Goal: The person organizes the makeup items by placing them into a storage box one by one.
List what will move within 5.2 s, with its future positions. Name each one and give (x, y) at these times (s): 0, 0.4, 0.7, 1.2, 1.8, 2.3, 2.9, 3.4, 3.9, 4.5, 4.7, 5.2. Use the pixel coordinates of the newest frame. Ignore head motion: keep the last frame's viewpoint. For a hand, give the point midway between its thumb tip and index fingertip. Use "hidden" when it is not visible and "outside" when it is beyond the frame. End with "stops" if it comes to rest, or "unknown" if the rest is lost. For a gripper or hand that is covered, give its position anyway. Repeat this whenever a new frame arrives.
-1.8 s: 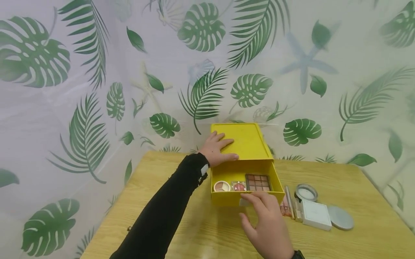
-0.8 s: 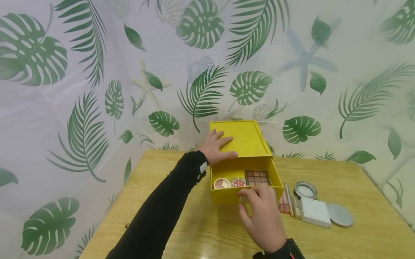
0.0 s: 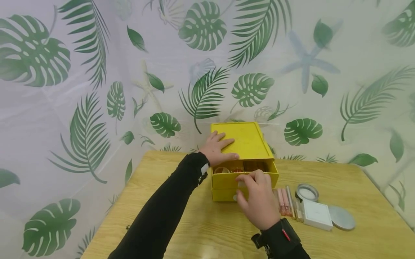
yellow drawer with white handle: (244, 177) (243, 171) (243, 169) stops
yellow drawer with white handle: hidden hidden (236, 182) (236, 182) (236, 182) (236, 182) (236, 182) (241, 182) (240, 183) (241, 186) (241, 188) (243, 194)
right hand: (241, 181) (240, 176) (240, 172) (240, 169) (240, 168) (240, 170) (246, 181) (242, 182) (242, 182) (243, 186) (244, 188) (243, 200)

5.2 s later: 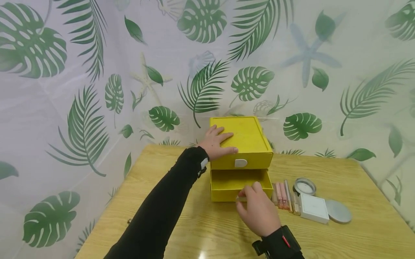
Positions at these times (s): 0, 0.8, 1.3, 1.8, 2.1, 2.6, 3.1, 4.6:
white square makeup box: (314, 208) (314, 208) (314, 208) (314, 208) (313, 206) (312, 205) (312, 204) (287, 192)
right hand: (242, 194) (243, 210) (244, 209) (287, 195) (302, 195) (299, 196) (302, 195) (284, 186)

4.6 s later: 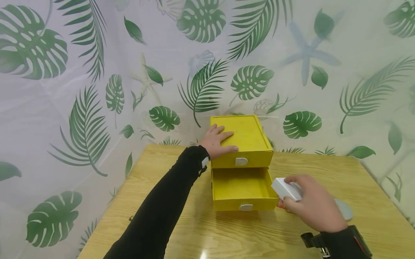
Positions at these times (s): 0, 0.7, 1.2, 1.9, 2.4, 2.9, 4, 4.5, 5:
white square makeup box: (287, 190) (237, 186) (227, 185) stops
right hand: (284, 184) (239, 181) (226, 183) (226, 183) (224, 183) (244, 178) (300, 182) (296, 179) (297, 180)

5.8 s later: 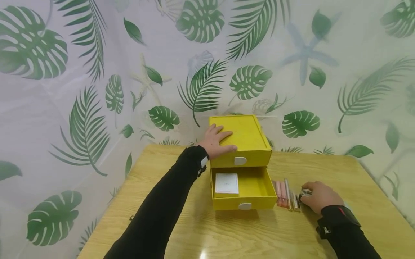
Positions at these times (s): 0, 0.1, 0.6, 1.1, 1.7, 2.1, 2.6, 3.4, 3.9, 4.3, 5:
round black powder jar with clear lid: (307, 196) (306, 198) (282, 179) (256, 179) (250, 181) (249, 180) (247, 175) stops
round silver compact: (346, 207) (346, 207) (346, 207) (346, 207) (346, 207) (346, 207) (346, 207) (346, 207) (346, 207) (346, 207) (333, 206)
right hand: (300, 188) (298, 187) (276, 173) (252, 176) (247, 178) (250, 175) (248, 174) (254, 174) (294, 181) (321, 192) (327, 201)

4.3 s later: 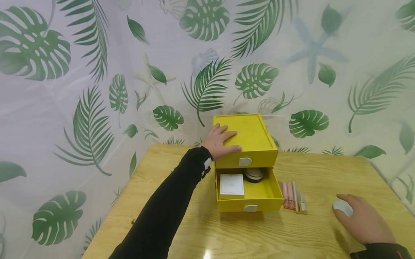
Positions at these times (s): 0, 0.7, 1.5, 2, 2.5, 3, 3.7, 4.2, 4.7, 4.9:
round silver compact: (345, 209) (344, 211) (342, 209) (340, 208) (337, 210) (310, 189) (262, 187) (253, 189) stops
right hand: (330, 194) (335, 204) (329, 202) (330, 202) (325, 200) (300, 186) (260, 183) (253, 184) stops

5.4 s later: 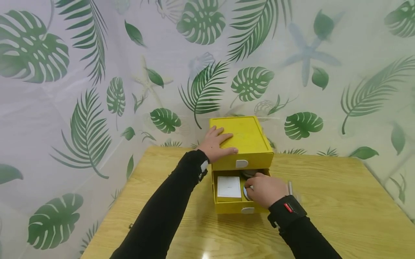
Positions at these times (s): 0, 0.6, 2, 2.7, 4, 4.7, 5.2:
yellow drawer with white handle: (246, 196) (246, 196) (243, 185) (242, 177) stops
yellow drawer with white handle: hidden hidden (240, 196) (240, 196) (241, 196) (243, 203) (246, 211)
right hand: (250, 184) (256, 189) (246, 183) (244, 174) (242, 189) (244, 204) (247, 216)

